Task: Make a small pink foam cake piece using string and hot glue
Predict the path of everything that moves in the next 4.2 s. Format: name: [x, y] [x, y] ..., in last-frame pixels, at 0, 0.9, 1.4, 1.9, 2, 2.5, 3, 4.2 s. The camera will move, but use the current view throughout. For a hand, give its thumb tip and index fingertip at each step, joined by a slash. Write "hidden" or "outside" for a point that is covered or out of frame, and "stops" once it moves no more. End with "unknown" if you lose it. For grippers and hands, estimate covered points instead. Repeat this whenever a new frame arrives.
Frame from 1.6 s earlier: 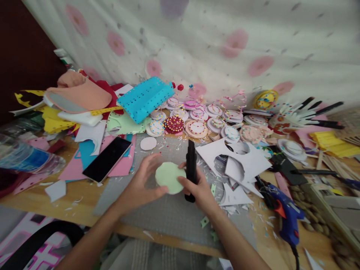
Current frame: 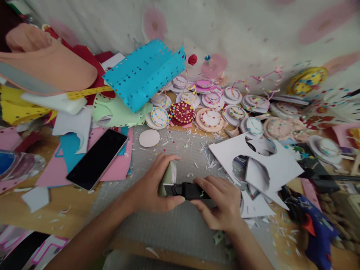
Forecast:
light green foam disc stack: [168, 178] [166, 179] [166, 178] [164, 179] [164, 179] [170, 192] [169, 175] [176, 196]
black utility knife: [194, 191] [193, 193] [192, 191] [192, 191] [192, 191] [200, 184] [195, 168] [209, 182]
left hand: [179, 196]/[182, 160] [179, 200]/[180, 166] [181, 197]/[178, 166] [181, 196]/[176, 170] [181, 195]/[175, 170] [184, 198]/[180, 175] [180, 183]/[176, 152] [193, 166]/[181, 181]
right hand: [191, 199]/[193, 183] [192, 202]/[194, 184] [191, 198]/[193, 182] [189, 198]/[193, 182] [189, 198]/[193, 183] [196, 191]/[200, 178] [197, 175]/[199, 166] [222, 216]/[218, 219]

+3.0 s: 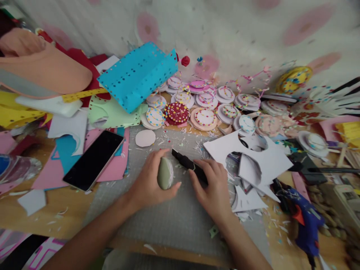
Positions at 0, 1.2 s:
light green foam disc stack: [165, 173] [172, 192]
black utility knife: [190, 166] [202, 178]
left hand: [176, 181]/[171, 151] [187, 163]/[176, 178]
right hand: [192, 172]/[193, 164] [214, 209]/[211, 212]

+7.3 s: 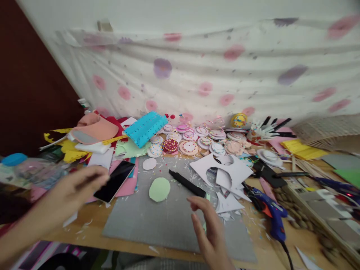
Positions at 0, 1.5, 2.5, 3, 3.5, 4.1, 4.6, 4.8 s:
black utility knife: [188, 184] [188, 184] [202, 194] [209, 199] [205, 213] [253, 218] [226, 210] [216, 210]
thin white string: hidden hidden [137, 166] [139, 167] [180, 189] [186, 168] [139, 169] [127, 175]
right hand: [194, 215]/[189, 203] [220, 206]/[213, 201] [203, 196]/[203, 205] [212, 205]/[206, 199] [217, 221]/[195, 210] [251, 231]/[251, 226] [229, 218]/[230, 216] [217, 217]/[216, 211]

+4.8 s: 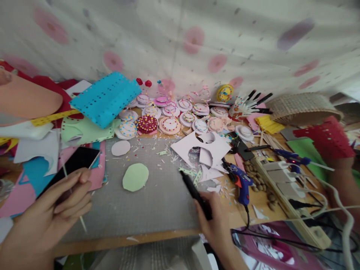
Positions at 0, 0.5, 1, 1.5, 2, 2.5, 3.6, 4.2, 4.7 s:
black utility knife: [196, 194] [192, 171] [181, 159] [181, 173] stops
thin white string: [69, 184] [56, 193] [57, 193] [62, 189] [134, 188] [173, 170] [181, 174] [170, 157] [160, 183]
left hand: [85, 176]/[80, 185] [70, 182]/[62, 195] [67, 184]/[60, 199] [68, 178]/[64, 196] [132, 194]/[139, 208] [132, 197]/[135, 199] [109, 196]/[107, 207] [80, 197]/[88, 207] [104, 187]/[110, 178]
right hand: [196, 200]/[195, 195] [191, 177]/[190, 170] [181, 168]/[178, 159] [183, 180]/[179, 169] [161, 188]/[156, 184] [182, 164]/[181, 171] [198, 168]/[200, 171] [201, 158]/[201, 160] [192, 178]/[191, 181]

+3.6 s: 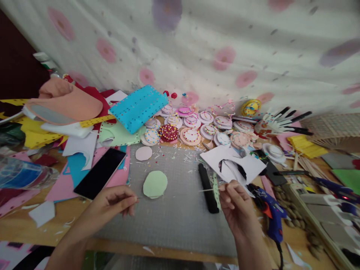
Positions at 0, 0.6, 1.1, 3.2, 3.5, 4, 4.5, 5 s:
thin white string: [208, 190] [196, 170] [184, 195] [180, 219] [190, 220] [190, 216] [191, 210] [179, 203]
left hand: [137, 198]/[133, 208] [115, 195]/[118, 205] [132, 189]/[137, 180] [121, 162]/[117, 156] [128, 153]/[127, 156] [112, 144]/[110, 148] [148, 191]/[150, 193] [177, 208]/[177, 214]
right hand: [227, 186]/[228, 190] [232, 176]/[231, 178] [220, 197]/[218, 199] [231, 207]/[230, 211] [244, 216]/[242, 220] [243, 210]/[241, 212] [216, 196]/[215, 203] [180, 197]/[181, 200]

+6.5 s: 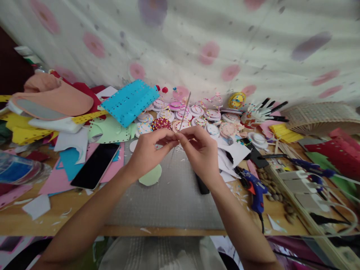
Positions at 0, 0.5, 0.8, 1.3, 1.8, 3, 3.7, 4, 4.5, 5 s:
thin white string: [179, 132] [184, 137] [183, 152] [190, 154] [175, 163] [167, 188] [168, 192] [169, 195] [168, 195] [166, 197]
left hand: [180, 142]/[180, 142] [182, 148]/[183, 146] [181, 159]/[180, 160] [171, 165]/[169, 166] [167, 168]/[168, 170] [165, 185]/[168, 198] [166, 189]/[165, 205] [167, 192]/[164, 206] [166, 193]/[168, 209] [165, 190]/[165, 215]
right hand: [179, 136]/[178, 138] [185, 136]/[187, 142] [185, 147]/[188, 153] [208, 146]/[207, 150] [185, 168]/[184, 168] [175, 191]/[167, 189] [174, 194]/[168, 194] [176, 196]/[168, 196] [175, 197]/[168, 198] [180, 205]/[171, 202]

